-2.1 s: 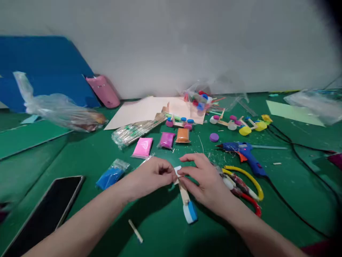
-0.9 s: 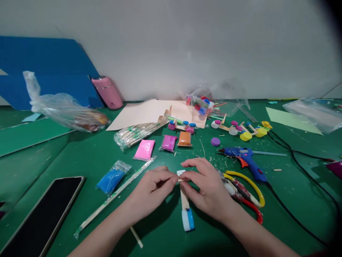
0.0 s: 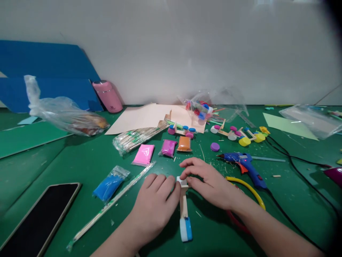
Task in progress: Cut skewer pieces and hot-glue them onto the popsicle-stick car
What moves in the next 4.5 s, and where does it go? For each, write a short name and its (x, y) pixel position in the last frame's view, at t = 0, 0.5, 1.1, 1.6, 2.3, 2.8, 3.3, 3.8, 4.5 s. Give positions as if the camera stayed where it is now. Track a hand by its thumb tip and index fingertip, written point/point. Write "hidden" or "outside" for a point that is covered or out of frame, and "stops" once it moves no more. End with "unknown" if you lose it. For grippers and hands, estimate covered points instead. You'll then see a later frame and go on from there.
left hand: (177, 191)/(178, 187) (177, 196)/(182, 190) (179, 197)/(184, 190) (182, 196)/(184, 191) (182, 186)/(187, 189) (180, 188)/(185, 190) (171, 190)/(174, 191) stops
right hand: (190, 178)/(182, 183) (181, 178)/(183, 192) (185, 180)/(183, 189) (184, 179)/(184, 188) (187, 189)/(184, 188) (191, 190)/(184, 180) (182, 190)/(179, 190) (181, 190)/(174, 188) (183, 194)/(175, 186)

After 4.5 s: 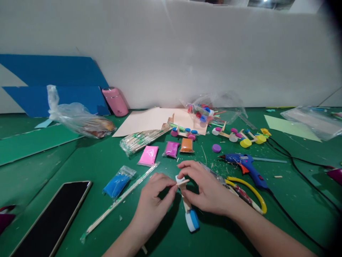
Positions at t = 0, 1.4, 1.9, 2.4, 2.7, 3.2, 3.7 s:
popsicle-stick car with blue and white bottle-cap wheels: (187, 205) (191, 204) (188, 200) (190, 202) (190, 202) (189, 200) (186, 196)
left hand: (176, 186)/(180, 188) (182, 184)/(186, 186) (179, 184)/(183, 183) (181, 186)/(183, 183) (182, 184)/(185, 184) (181, 183)/(184, 185) (178, 181)/(179, 182)
right hand: (186, 191)/(179, 183) (189, 185)/(183, 183) (186, 182)/(181, 181) (188, 183)/(182, 181) (188, 183)/(181, 180) (192, 181)/(190, 176) (267, 169)/(273, 183)

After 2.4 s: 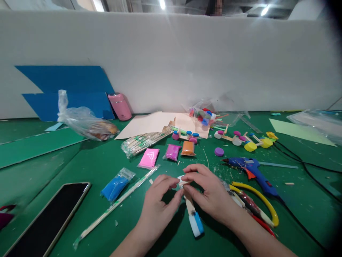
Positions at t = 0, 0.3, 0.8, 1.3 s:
popsicle-stick car with blue and white bottle-cap wheels: (190, 207) (190, 207) (189, 205) (186, 200)
right hand: (188, 186)/(181, 183) (188, 186)/(180, 182) (192, 184)/(189, 178) (275, 173)/(283, 190)

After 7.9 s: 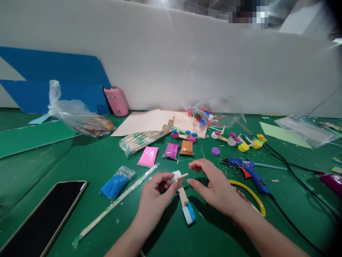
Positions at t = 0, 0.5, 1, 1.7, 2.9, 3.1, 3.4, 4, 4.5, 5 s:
left hand: (177, 183)/(175, 179) (179, 180)/(178, 180) (178, 180)/(176, 182) (178, 181)/(178, 181) (179, 187)/(180, 188) stops
right hand: (193, 179)/(191, 172) (185, 179)/(180, 176) (184, 177)/(181, 180) (185, 178)/(181, 180) (180, 183)/(172, 177) (180, 182)/(172, 177) (181, 180)/(173, 177) (181, 182)/(171, 178) (187, 185)/(173, 177) (187, 188)/(174, 185)

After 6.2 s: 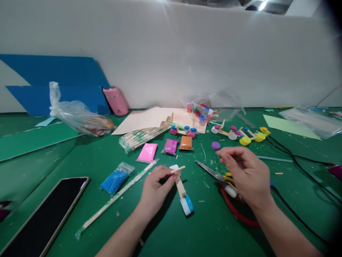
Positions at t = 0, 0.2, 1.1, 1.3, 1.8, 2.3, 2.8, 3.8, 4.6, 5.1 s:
bunch of red- and yellow-handled scissors and cutters: (233, 194) (233, 194) (238, 192) (236, 192) (243, 188) stops
left hand: (177, 175)/(181, 177) (177, 177)/(179, 175) (170, 203)/(167, 207) (179, 175)/(180, 168) (179, 174)/(179, 168) (175, 176)/(180, 174) (176, 179)/(181, 175) stops
right hand: (222, 156)/(221, 153) (246, 176)/(244, 181) (246, 202)/(241, 189) (245, 203)/(241, 189) (202, 178)/(196, 169) (178, 164)/(186, 175) (177, 166)/(185, 178) (186, 172)/(182, 166) (184, 176)/(179, 172) (186, 177)/(178, 172)

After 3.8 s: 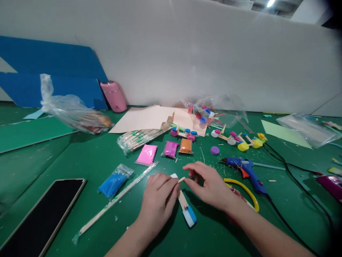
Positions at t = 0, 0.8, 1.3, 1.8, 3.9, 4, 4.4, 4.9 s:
popsicle-stick car with blue and white bottle-cap wheels: (183, 201) (183, 201) (183, 202) (180, 194) (180, 190) stops
short wooden skewer piece: (180, 180) (180, 180) (179, 180) (175, 174) (177, 171) stops
bunch of red- and yellow-handled scissors and cutters: (240, 195) (240, 195) (240, 195) (232, 199) hidden (317, 215) (250, 201) (257, 207)
left hand: (177, 187)/(181, 183) (177, 186)/(181, 183) (178, 186)/(181, 183) (173, 180)/(174, 172) (164, 178)/(169, 170) (163, 177)/(167, 170) (160, 175)/(165, 169) (132, 152)/(136, 150)
right hand: (187, 180)/(183, 173) (185, 183)/(180, 179) (187, 186)/(179, 180) (246, 209)/(238, 192) unknown

